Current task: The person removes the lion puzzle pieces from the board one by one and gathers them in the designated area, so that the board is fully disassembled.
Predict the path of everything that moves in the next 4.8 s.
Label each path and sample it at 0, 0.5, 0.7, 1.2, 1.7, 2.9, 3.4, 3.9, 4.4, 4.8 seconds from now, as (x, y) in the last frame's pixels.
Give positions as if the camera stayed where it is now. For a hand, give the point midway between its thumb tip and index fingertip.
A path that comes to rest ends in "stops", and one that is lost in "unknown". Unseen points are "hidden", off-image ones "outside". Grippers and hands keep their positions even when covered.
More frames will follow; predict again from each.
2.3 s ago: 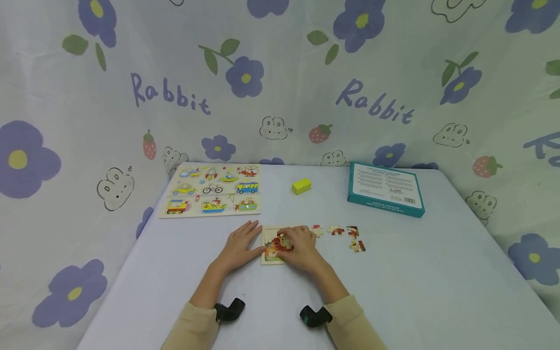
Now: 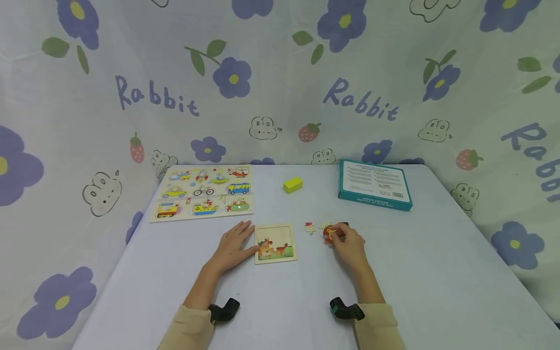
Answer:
right hand: (326, 234) (329, 239) (330, 240) (326, 243) (325, 241) (296, 232) (277, 236) (261, 241) (256, 247) (254, 246)

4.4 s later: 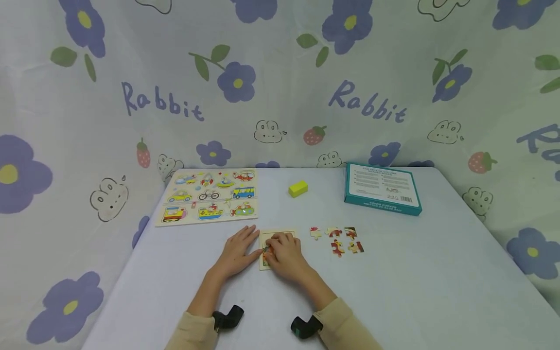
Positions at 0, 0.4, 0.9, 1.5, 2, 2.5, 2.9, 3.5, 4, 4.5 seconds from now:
green and orange side puzzle piece: (266, 248) (267, 247) (267, 248) (268, 248) (267, 246) (272, 242) (286, 238) (309, 237) (319, 243) (319, 245)
right hand: (259, 251) (257, 251) (257, 252) (257, 253) (259, 248) (266, 243) (280, 236) (303, 235) (315, 241) (313, 244)

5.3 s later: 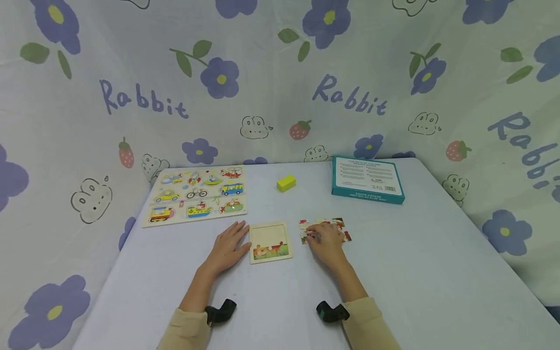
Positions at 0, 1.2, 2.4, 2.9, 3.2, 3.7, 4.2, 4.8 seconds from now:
green grass corner puzzle piece: (283, 250) (283, 250) (283, 248) (284, 248) (284, 248) (287, 247) (316, 240) (342, 240)
right hand: (302, 236) (279, 251) (278, 253) (281, 252) (280, 253) (283, 250) (315, 241) (345, 240)

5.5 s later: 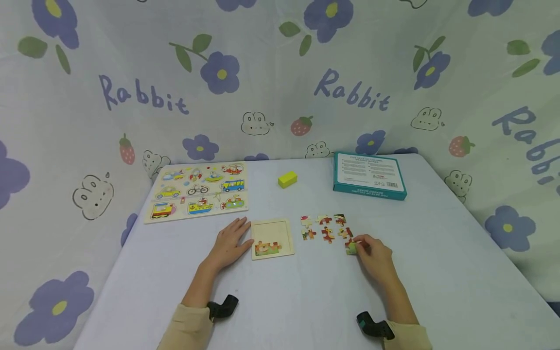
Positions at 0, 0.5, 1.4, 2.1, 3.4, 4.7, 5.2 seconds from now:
right hand: (352, 246) (352, 248) (346, 246) (306, 242) (268, 252) stops

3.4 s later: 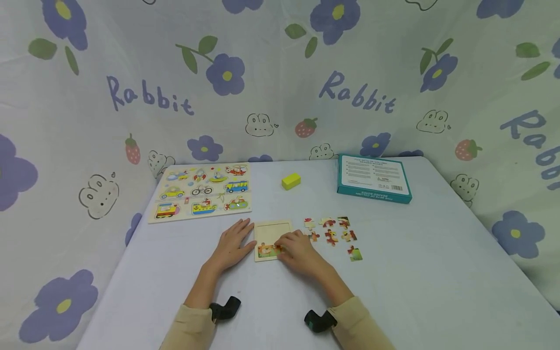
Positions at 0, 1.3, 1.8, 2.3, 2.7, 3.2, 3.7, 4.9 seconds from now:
lion legs and grass puzzle piece: (276, 250) (275, 250) (275, 251) (282, 250) (294, 249) (311, 247) (325, 249) (335, 254)
right hand: (271, 254) (268, 251) (269, 252) (277, 250) (290, 246) (307, 244) (322, 247) (333, 252)

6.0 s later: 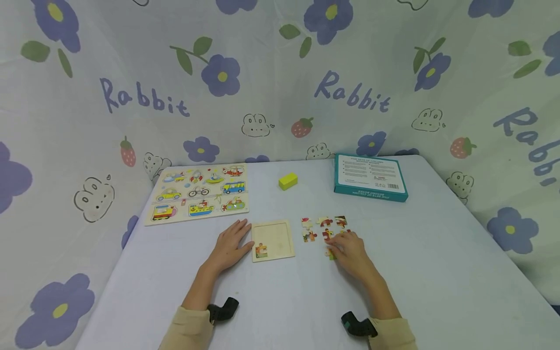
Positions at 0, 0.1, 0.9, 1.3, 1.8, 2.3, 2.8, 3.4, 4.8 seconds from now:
right hand: (324, 249) (322, 249) (290, 249) (276, 250) (264, 253) (257, 254) (254, 252) stops

